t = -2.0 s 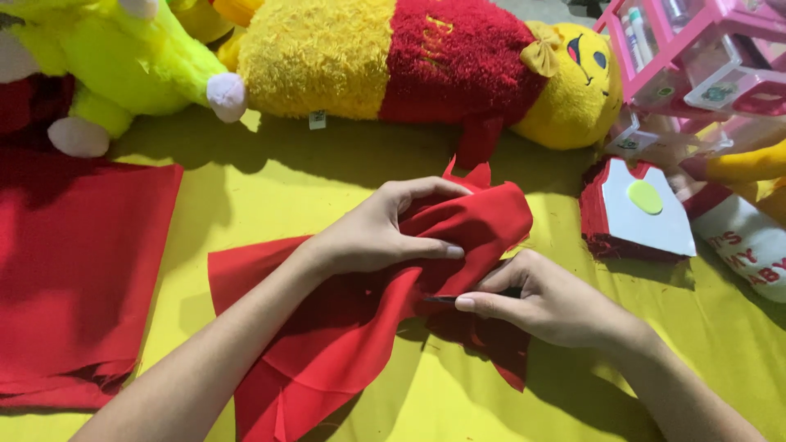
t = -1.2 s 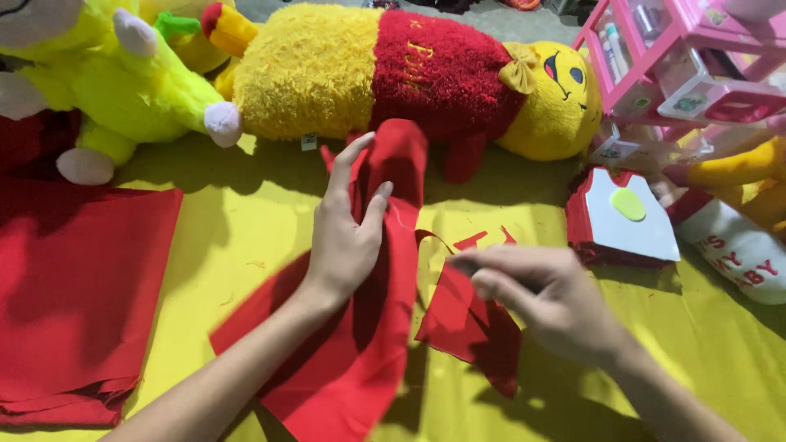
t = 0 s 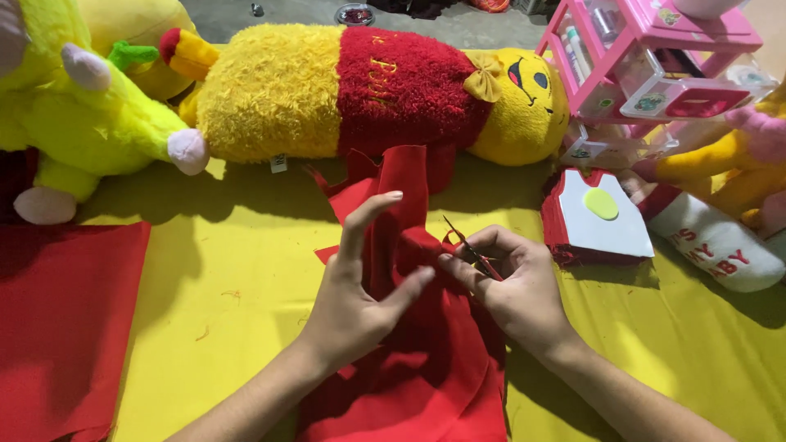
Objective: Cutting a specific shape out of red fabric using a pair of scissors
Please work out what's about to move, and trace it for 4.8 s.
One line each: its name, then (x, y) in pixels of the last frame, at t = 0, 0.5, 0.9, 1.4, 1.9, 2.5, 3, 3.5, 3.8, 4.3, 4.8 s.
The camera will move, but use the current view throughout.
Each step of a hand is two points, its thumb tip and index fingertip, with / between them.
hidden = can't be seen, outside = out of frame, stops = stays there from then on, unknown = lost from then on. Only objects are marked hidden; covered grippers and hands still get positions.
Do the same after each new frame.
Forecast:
red fabric piece: (418, 319) (403, 320) (396, 322) (392, 324) (392, 328) (396, 329) (398, 331) (398, 330) (396, 334) (400, 321) (423, 319)
small thread snip scissors: (473, 254) (465, 263) (463, 261) (458, 263) (455, 271) (451, 274) (448, 274) (448, 273) (446, 273) (450, 257) (479, 267)
left hand: (427, 272)/(398, 197) (417, 263)/(420, 229) (413, 270)/(415, 215) (411, 270)/(414, 211) (414, 276)/(418, 216) (419, 287)/(429, 225) (423, 288)/(431, 226) (422, 284)/(429, 224) (429, 288)/(436, 230) (401, 260)/(405, 200) (407, 249)/(327, 165)
right hand: (442, 261)/(458, 260) (450, 272)/(447, 256) (462, 265)/(441, 250) (462, 271)/(445, 251) (456, 276)/(435, 258) (448, 280)/(429, 258) (449, 277)/(428, 254) (448, 278)/(428, 254) (447, 281)/(427, 261) (455, 269)/(440, 244) (460, 279)/(450, 244)

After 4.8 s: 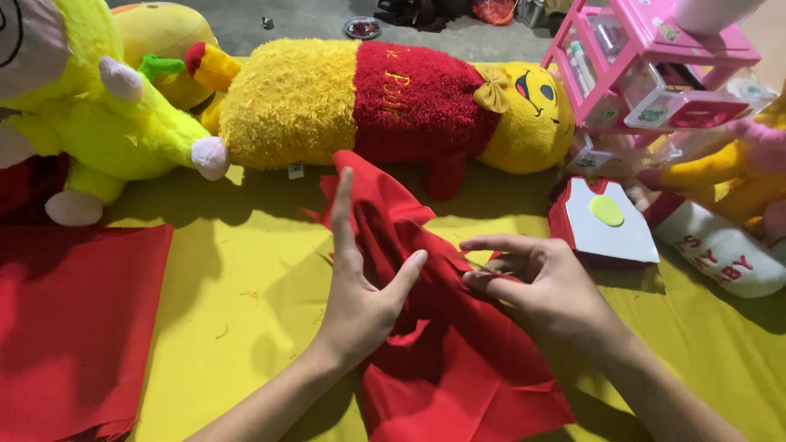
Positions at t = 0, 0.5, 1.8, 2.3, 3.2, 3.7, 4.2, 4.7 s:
red fabric piece: (436, 319) (475, 296) (427, 330) (428, 332) (434, 337) stops
small thread snip scissors: (489, 270) (532, 218) (472, 291) (464, 237) (475, 271) (460, 269) (451, 272) (451, 271)
left hand: (421, 251)/(347, 171) (325, 259)/(365, 250) (390, 269)/(400, 232) (391, 264)/(388, 200) (406, 270)/(416, 251) (406, 265)/(412, 239) stops
right hand: (471, 282)/(461, 249) (526, 226)/(496, 213) (473, 303)/(447, 278) (470, 248)/(452, 226) (459, 283)/(442, 266) (458, 272)/(442, 261) (452, 275)/(435, 259) (451, 276)/(433, 259)

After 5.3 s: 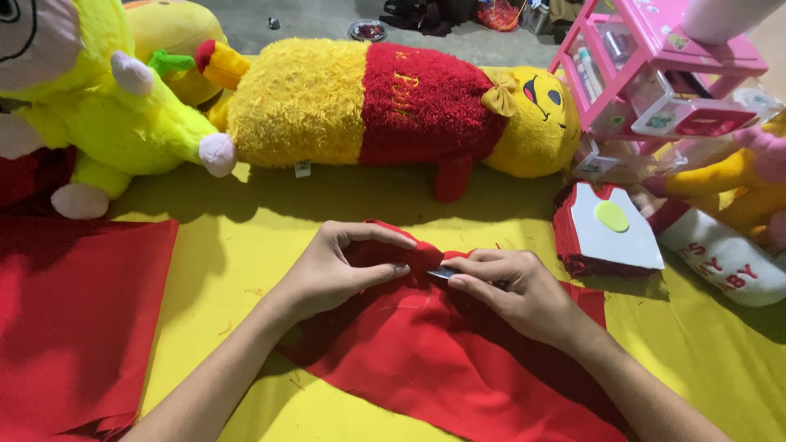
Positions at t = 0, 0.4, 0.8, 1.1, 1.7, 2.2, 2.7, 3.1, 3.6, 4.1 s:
red fabric piece: (442, 341) (440, 340) (440, 341) (440, 341) (441, 345) (442, 343) (442, 340) (444, 336) (421, 349) (436, 331)
small thread snip scissors: (456, 275) (457, 276) (454, 279) (455, 281) (457, 282) (457, 279) (470, 262) (474, 276) (486, 333) (474, 261)
left hand: (412, 272)/(419, 242) (413, 273)/(420, 242) (413, 270)/(422, 242) (411, 273)/(425, 245) (417, 277)/(429, 246) (414, 276)/(428, 245) (402, 262)/(415, 222) (397, 263)/(398, 181) (415, 276)/(405, 186) (418, 261)/(399, 189)
right hand: (454, 279)/(436, 262) (455, 280)/(438, 266) (455, 286)/(436, 272) (457, 286)/(438, 272) (459, 288)/(439, 274) (458, 284)/(437, 270) (461, 273)/(445, 249) (469, 290)/(446, 245) (465, 353)/(472, 366) (454, 266)/(467, 279)

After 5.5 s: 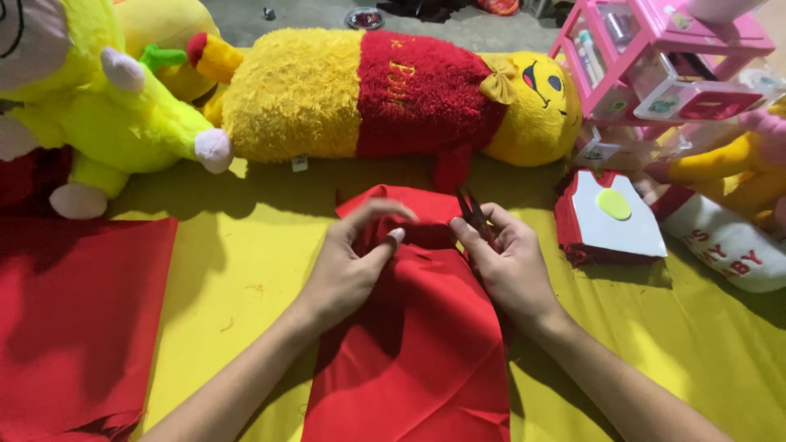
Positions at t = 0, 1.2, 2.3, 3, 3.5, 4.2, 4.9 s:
small thread snip scissors: (474, 216) (455, 238) (452, 241) (453, 252) (451, 263) (447, 270) (443, 266)
left hand: (402, 230)/(417, 213) (418, 242)/(410, 201) (423, 244)/(414, 200) (413, 259)/(414, 211) (403, 276)/(412, 220) (399, 285)/(416, 227) (404, 287)/(421, 227)
right hand: (458, 220)/(459, 230) (461, 234)/(462, 280) (442, 234)/(451, 277) (453, 258)/(479, 296) (456, 274)/(480, 302) (455, 274)/(488, 303) (448, 269)/(477, 300)

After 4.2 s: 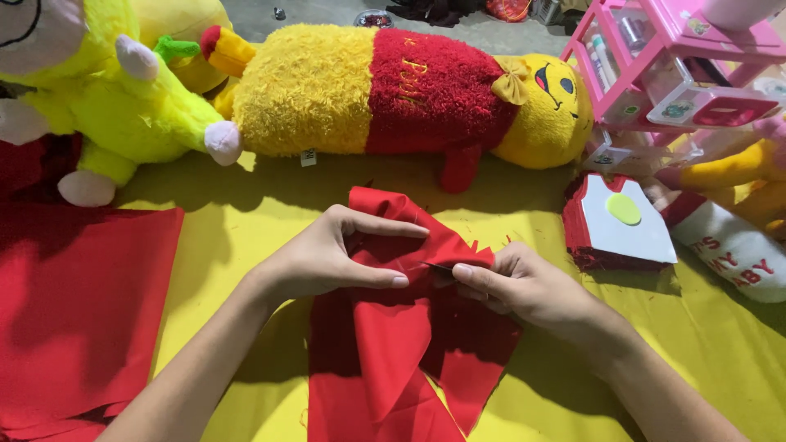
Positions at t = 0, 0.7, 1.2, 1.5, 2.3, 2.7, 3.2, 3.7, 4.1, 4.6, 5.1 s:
red fabric piece: (408, 317) (413, 315) (411, 319) (408, 326) (399, 344) (397, 345) (398, 344) (399, 337) (396, 337) (405, 290) (411, 294)
small thread snip scissors: (454, 270) (450, 266) (450, 273) (448, 287) (435, 312) (433, 312) (432, 311) (431, 304) (429, 298) (465, 236) (448, 251)
left hand: (406, 283)/(425, 225) (411, 284)/(430, 225) (409, 286)/(428, 226) (404, 302)/(431, 242) (397, 321)/(436, 267) (399, 326)/(438, 269) (397, 324)/(436, 264) (400, 319)/(435, 256) (399, 317)/(433, 254) (401, 233)/(393, 156) (406, 237)/(407, 164)
right hand: (462, 274)/(495, 305) (455, 269)/(484, 301) (453, 276)/(488, 302) (444, 287)/(481, 311) (429, 317)/(474, 337) (431, 311)/(468, 334) (436, 302)/(463, 327) (444, 298)/(461, 327) (447, 295)/(457, 324) (473, 251)/(454, 229) (453, 261)/(435, 243)

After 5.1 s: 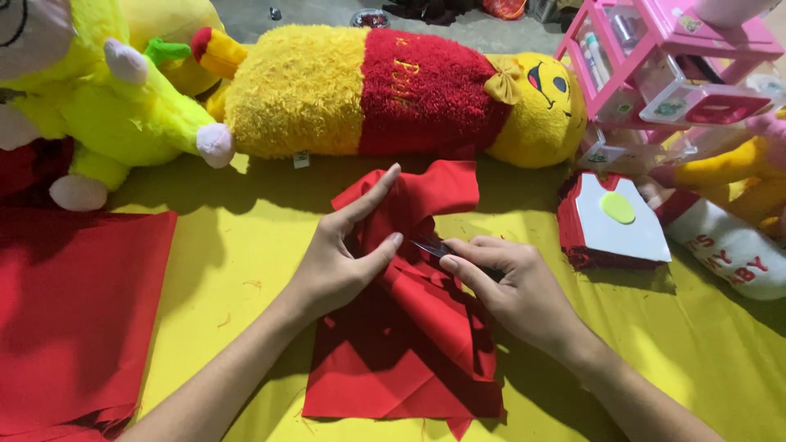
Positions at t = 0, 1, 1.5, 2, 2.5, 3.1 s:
red fabric piece: (405, 295) (417, 303) (421, 310) stops
left hand: (399, 238)/(399, 165) (419, 252)/(412, 172) (428, 259)/(419, 176) (428, 264)/(422, 177) (425, 270)/(426, 183) (423, 269)/(425, 185)
right hand: (447, 262)/(429, 244) (453, 258)/(453, 285) (447, 256)/(457, 291) (455, 262)/(471, 296) (450, 265)/(480, 303) (452, 267)/(465, 301)

